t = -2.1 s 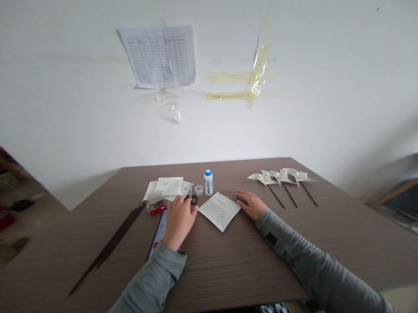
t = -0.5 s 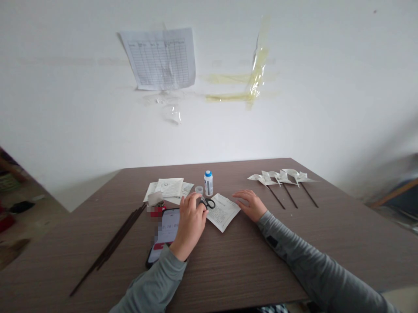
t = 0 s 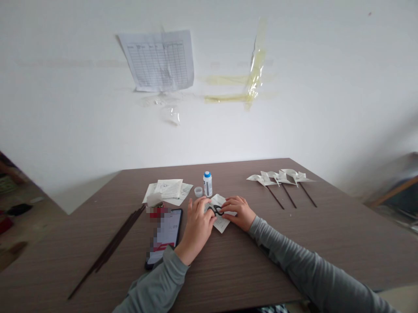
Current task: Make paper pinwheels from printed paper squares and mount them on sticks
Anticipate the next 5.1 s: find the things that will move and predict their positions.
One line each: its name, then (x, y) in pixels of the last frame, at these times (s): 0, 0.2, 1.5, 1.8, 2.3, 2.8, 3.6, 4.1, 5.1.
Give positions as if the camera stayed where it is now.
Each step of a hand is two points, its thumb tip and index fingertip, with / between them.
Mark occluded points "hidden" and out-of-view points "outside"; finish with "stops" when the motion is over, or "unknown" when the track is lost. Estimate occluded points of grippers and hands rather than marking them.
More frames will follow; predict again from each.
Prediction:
black-handled scissors: (214, 208) (215, 209) (229, 206) (232, 206) (235, 198) (236, 200) (246, 189) (247, 189) (237, 208)
creased printed paper square: (220, 214) (220, 214) (221, 214) (221, 214) (221, 213) (222, 212) (224, 196) (224, 196) (205, 187)
left hand: (209, 216)/(214, 219) (210, 218)/(213, 218) (208, 221)/(207, 215) (208, 221)/(207, 215) (208, 221)/(207, 214) (209, 222)/(208, 213) (217, 213)/(217, 210) (223, 211)/(218, 209) (214, 203)/(205, 207)
right hand: (221, 215)/(217, 213) (222, 213)/(219, 216) (234, 210)/(233, 209) (239, 207)/(235, 206) (239, 204)/(235, 197) (238, 207)/(234, 203) (236, 198)/(241, 196) (236, 197)/(241, 194) (228, 211)/(229, 211)

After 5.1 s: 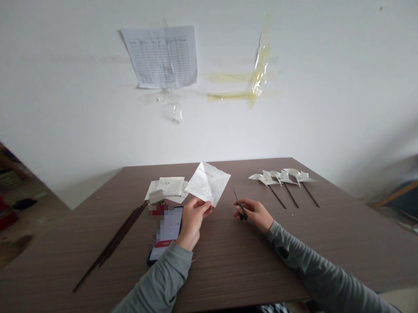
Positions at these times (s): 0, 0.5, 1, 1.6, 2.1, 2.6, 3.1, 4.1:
black-handled scissors: (239, 204) (228, 216) (225, 219) stops
right hand: (230, 207)/(232, 207) (221, 225)/(223, 223) (219, 230)/(221, 227) stops

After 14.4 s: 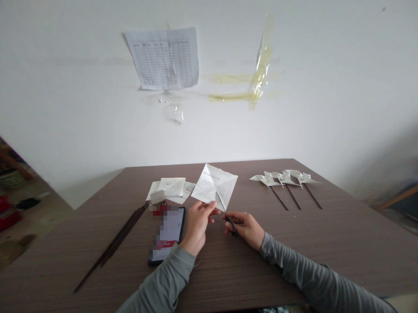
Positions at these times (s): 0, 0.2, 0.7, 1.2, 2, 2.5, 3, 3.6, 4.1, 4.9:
black-handled scissors: (227, 217) (227, 216) (228, 217) (227, 218) (250, 193) (248, 197) stops
creased printed paper square: (214, 186) (214, 186) (214, 187) (213, 186) (221, 194) (225, 200) (225, 196) (226, 200) (227, 195) (224, 197)
left hand: (219, 201)/(212, 203) (219, 201)/(212, 203) (220, 201)/(213, 203) (219, 200)/(211, 203) (219, 202)/(211, 210) (218, 203)/(212, 211) (219, 209)/(215, 212) (213, 208)/(210, 213) (222, 206)/(215, 206) (221, 207)/(218, 203)
right hand: (217, 224)/(221, 226) (217, 224)/(220, 225) (217, 223)/(221, 225) (218, 226)/(221, 227) (242, 194)/(244, 192) (238, 204)/(243, 197) (238, 202)/(243, 195) (237, 202)/(244, 196) (238, 198)/(245, 193) (235, 201)/(242, 196)

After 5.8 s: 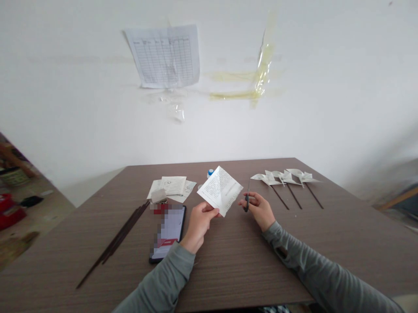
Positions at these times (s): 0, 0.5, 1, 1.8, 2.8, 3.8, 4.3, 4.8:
black-handled scissors: (248, 196) (239, 206) (232, 216) (227, 221) stops
creased printed paper square: (220, 190) (210, 184) (207, 182) stops
left hand: (223, 208)/(219, 209) (215, 202)/(210, 203) (216, 198)/(207, 202) (214, 197)/(206, 200) (215, 197)/(206, 199) (216, 196)/(207, 199) (215, 198)/(207, 199) (213, 198)/(207, 200)
right hand: (237, 200)/(242, 195) (232, 209)/(231, 208) (226, 221)/(225, 221) (221, 229)/(222, 229) stops

